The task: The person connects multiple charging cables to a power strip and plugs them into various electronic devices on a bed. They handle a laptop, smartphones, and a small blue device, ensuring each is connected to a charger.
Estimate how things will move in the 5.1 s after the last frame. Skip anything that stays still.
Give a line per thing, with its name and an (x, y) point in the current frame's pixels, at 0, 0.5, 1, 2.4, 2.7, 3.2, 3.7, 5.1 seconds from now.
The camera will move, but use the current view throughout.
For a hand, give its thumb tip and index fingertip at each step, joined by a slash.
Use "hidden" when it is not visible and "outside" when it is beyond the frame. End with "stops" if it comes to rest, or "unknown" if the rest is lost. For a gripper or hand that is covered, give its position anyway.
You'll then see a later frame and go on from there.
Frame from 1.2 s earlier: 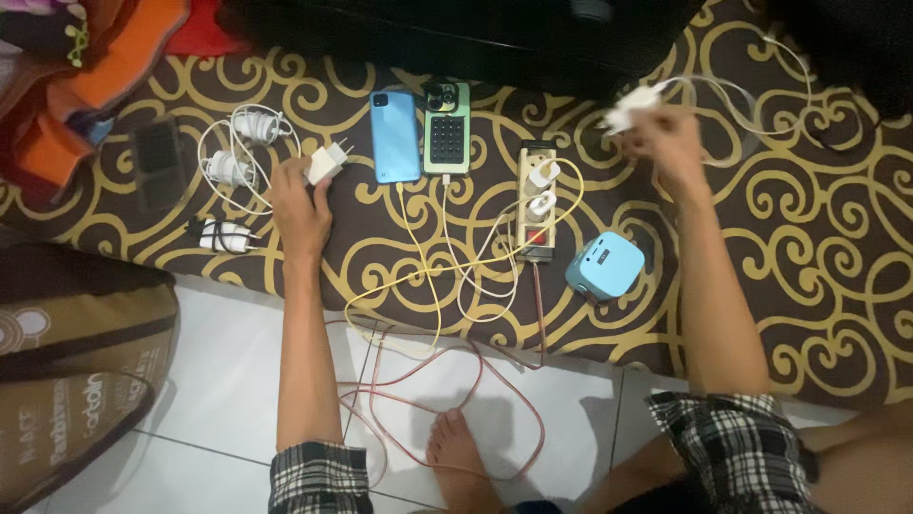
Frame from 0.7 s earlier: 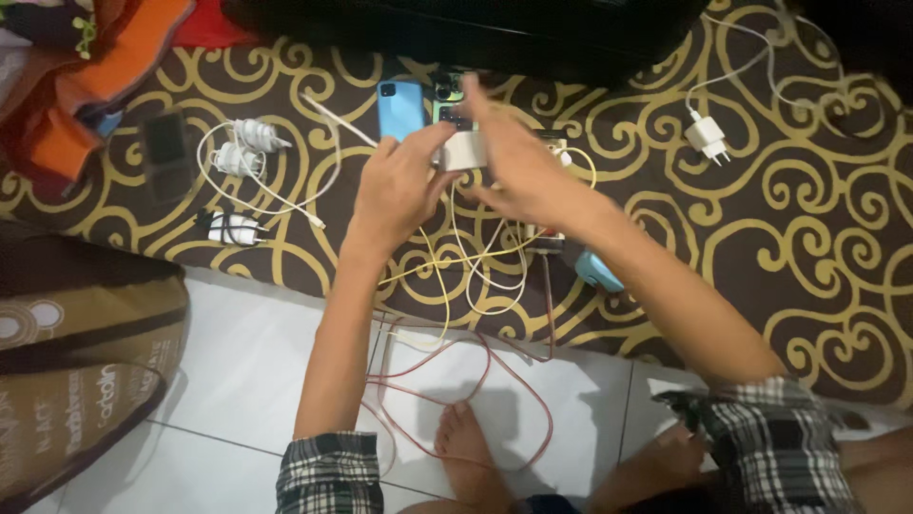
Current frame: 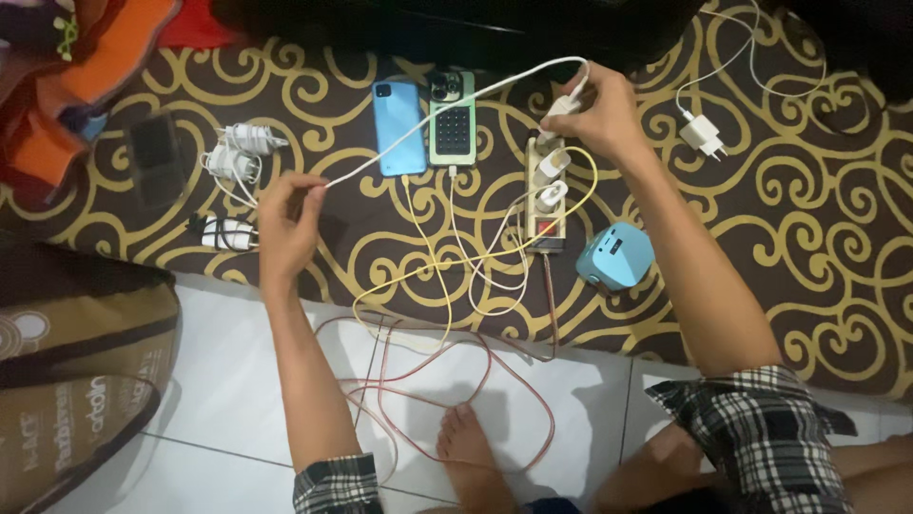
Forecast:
white charger with thick cable: (562, 111) (550, 133) (538, 145) (572, 88) stops
small blue cube speaker: (615, 258) (615, 258) (615, 258) (615, 258) (615, 258) (591, 201) (607, 181) (588, 175)
left hand: (323, 188)/(324, 185) (334, 188)/(334, 186) (391, 193)/(390, 186) (592, 198)/(597, 186) (633, 165)/(643, 130) (594, 239)/(556, 188) (602, 219)/(588, 158) (601, 206)/(614, 149)
right hand: (548, 125)/(568, 98) (544, 142)/(557, 117) (515, 151)/(532, 75) (549, 242)/(549, 155) (691, 168)/(673, 181) (831, 120)/(819, 111) (638, 151)/(637, 138) (647, 195)/(657, 130)

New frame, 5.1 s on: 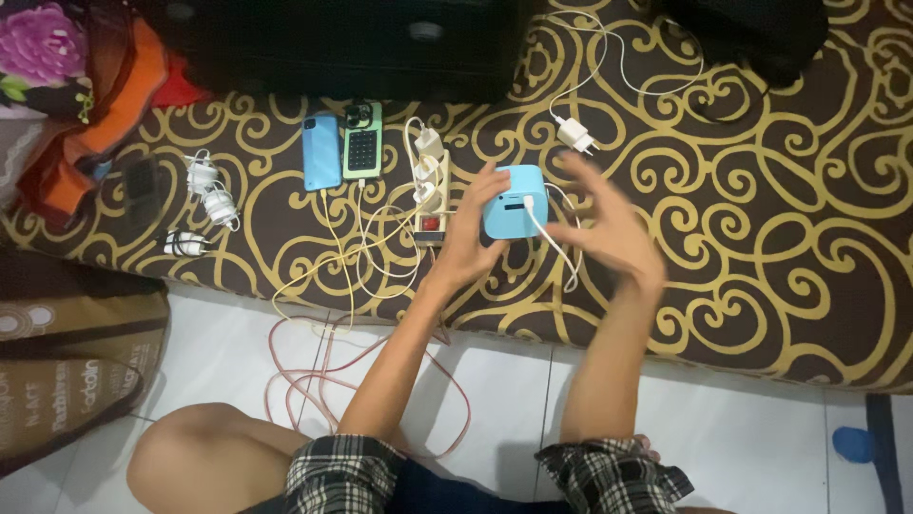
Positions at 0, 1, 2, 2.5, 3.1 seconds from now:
small blue cube speaker: (514, 201) (475, 133) stops
blue smartphone: (321, 151) (318, 163) (307, 152) (294, 154) (294, 154)
left hand: (511, 235)/(508, 183) (351, 208)/(308, 160) (340, 212)/(313, 210) (335, 206)/(301, 198) (314, 191)/(291, 196)
right hand: (547, 227)/(563, 162) (504, 159)/(527, 110) (453, 236)/(459, 218) (422, 244)/(445, 218) (409, 241)/(440, 206)

